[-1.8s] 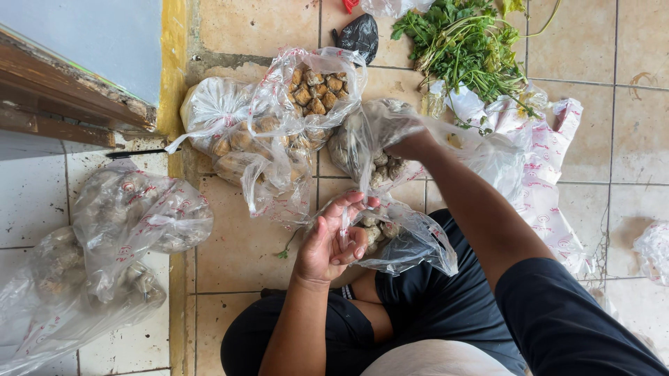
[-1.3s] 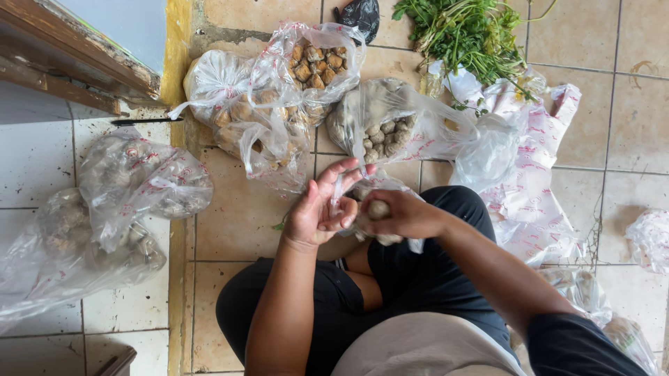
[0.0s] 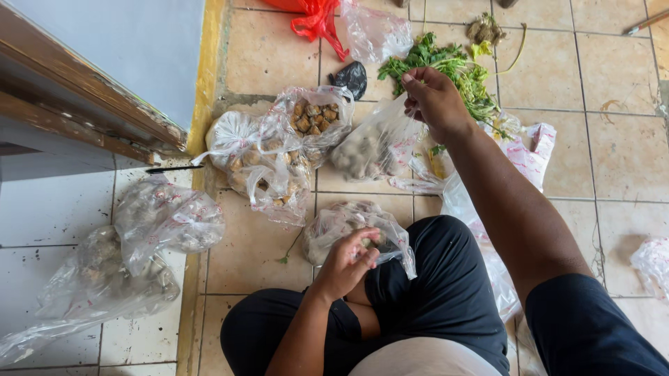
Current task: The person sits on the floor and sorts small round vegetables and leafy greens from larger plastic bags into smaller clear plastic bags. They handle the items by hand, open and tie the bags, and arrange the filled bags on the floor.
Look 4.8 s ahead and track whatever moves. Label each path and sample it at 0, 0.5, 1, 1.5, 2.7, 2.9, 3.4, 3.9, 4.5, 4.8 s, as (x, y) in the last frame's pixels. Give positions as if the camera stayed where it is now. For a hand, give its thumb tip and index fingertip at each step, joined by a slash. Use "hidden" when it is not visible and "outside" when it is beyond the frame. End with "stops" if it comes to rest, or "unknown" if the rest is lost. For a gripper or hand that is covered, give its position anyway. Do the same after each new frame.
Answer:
clear bag of grey balls: (353, 234) (348, 266) (379, 302) (386, 316) (403, 326) (365, 298) (338, 260) (345, 259) (339, 249) (344, 245)
left hand: (378, 250)/(380, 230) (324, 272)/(306, 250) (340, 258)/(336, 236) (320, 290)/(298, 249) (426, 272)/(429, 267) (378, 250)/(375, 245) (335, 235)/(332, 223) (322, 238)/(317, 236) (349, 262)/(343, 262) (355, 241)/(355, 253)
right hand: (408, 82)/(408, 89) (392, 241)/(402, 199) (390, 241)/(388, 227) (418, 220)/(416, 197) (362, 264)/(329, 238) (362, 240)/(338, 231) (355, 258)/(351, 251) (362, 242)/(362, 236) (361, 240)/(358, 242) (355, 256)/(351, 255)

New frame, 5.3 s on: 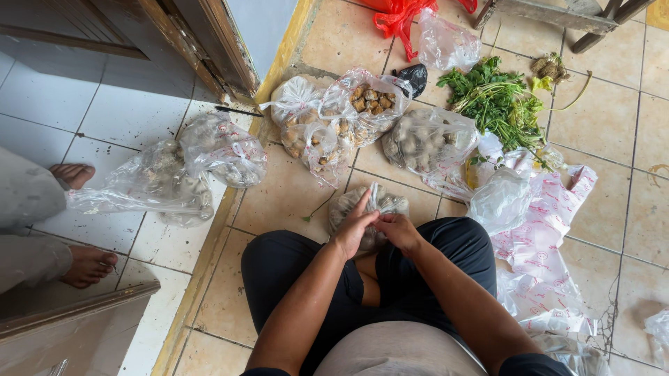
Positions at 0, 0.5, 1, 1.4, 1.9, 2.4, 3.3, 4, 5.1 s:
clear bag of grey balls: (368, 214) (368, 209) (366, 214) (354, 224) (198, 269) (213, 341) (204, 310) stops
clear bag of brown pieces: (319, 144) (319, 144) (319, 144) (319, 144) (319, 144) (319, 144) (310, 125) (316, 139) (357, 188)
left hand: (374, 213)/(373, 193) (368, 217)/(376, 205) (370, 222)/(370, 211) (359, 214)/(357, 211) (178, 285)/(183, 276) (197, 355)/(191, 351) (298, 150)/(300, 152) (295, 157)/(296, 152) (328, 190)/(320, 181)
right hand: (374, 222)/(371, 225) (387, 219)/(388, 218) (503, 200)/(472, 191) (504, 205)/(470, 198) (511, 200)/(475, 199) (500, 199)/(465, 197) (340, 154)/(340, 149) (356, 156)/(354, 147) (396, 184)/(395, 178)

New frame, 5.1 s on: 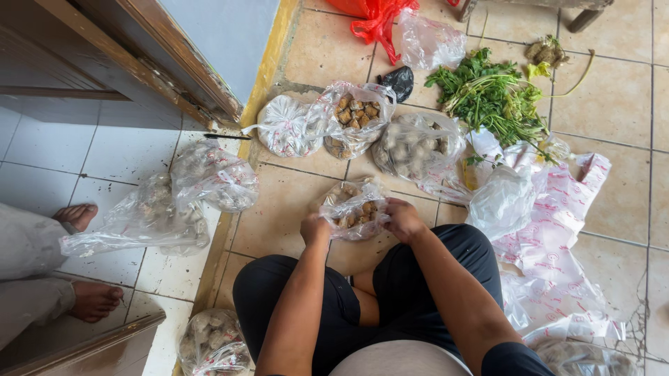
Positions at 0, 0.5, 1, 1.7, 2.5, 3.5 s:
clear bag of brown pieces: (353, 209) (347, 205) (359, 203) (347, 211) (359, 194) (359, 194)
left hand: (324, 215)/(316, 207) (305, 197)/(312, 197) (327, 201)/(326, 208) (321, 196)/(316, 193) (320, 204)/(308, 189) (429, 271)/(439, 252)
right hand: (391, 201)/(389, 195) (392, 177)/(398, 173) (359, 162)/(356, 158) (370, 191)/(369, 183) (581, 244)/(588, 243) (481, 281)/(472, 269)

